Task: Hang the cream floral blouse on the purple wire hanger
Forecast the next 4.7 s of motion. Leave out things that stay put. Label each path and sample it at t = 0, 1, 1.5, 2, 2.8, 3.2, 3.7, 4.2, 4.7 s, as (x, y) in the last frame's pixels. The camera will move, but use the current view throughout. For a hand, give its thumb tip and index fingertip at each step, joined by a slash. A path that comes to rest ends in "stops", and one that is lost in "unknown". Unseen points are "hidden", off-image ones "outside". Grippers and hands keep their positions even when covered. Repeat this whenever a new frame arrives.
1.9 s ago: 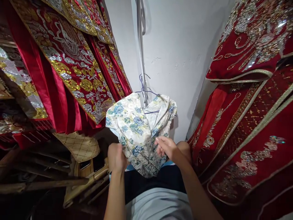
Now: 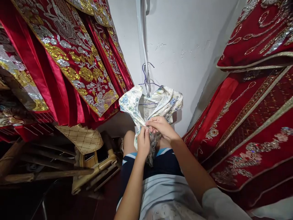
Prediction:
cream floral blouse: (151, 116) (156, 118) (149, 122) (162, 133) (147, 142) (141, 140) (148, 136) (150, 130) (147, 128)
left hand: (149, 130)/(150, 136) (140, 83)/(140, 87) (122, 119)/(124, 121) (163, 126)/(166, 128) (132, 150)/(122, 151) (126, 145)/(133, 141) (124, 132)/(129, 133) (124, 123)/(121, 124) (126, 111)/(123, 111)
right hand: (146, 121)/(148, 125) (150, 98)/(152, 100) (151, 121)/(152, 124) (166, 120)/(160, 125) (161, 130)/(165, 128) (148, 108)/(149, 98) (164, 110)/(162, 105) (168, 107)/(166, 108) (168, 105)/(169, 108)

